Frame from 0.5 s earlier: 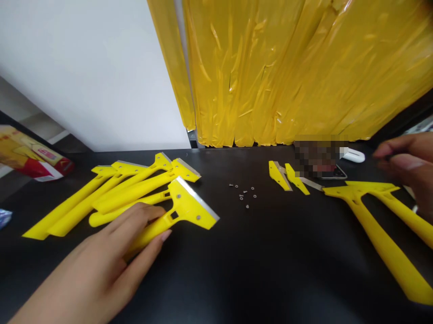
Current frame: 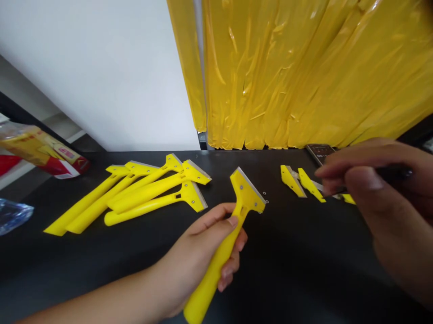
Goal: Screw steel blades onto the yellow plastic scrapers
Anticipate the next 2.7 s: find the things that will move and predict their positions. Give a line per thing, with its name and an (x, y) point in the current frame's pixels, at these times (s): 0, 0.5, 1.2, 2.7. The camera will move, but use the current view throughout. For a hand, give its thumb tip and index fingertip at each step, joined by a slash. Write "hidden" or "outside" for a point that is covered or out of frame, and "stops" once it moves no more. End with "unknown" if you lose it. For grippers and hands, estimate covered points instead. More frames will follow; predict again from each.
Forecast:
yellow scraper with steel blade: (227, 245) (236, 226) (226, 232) (227, 230)
red-handled screwdriver: hidden (338, 218) (313, 182) (302, 188)
left hand: (242, 214)/(242, 227) (245, 200)/(251, 214) (243, 203)/(239, 217) (250, 199)/(242, 211)

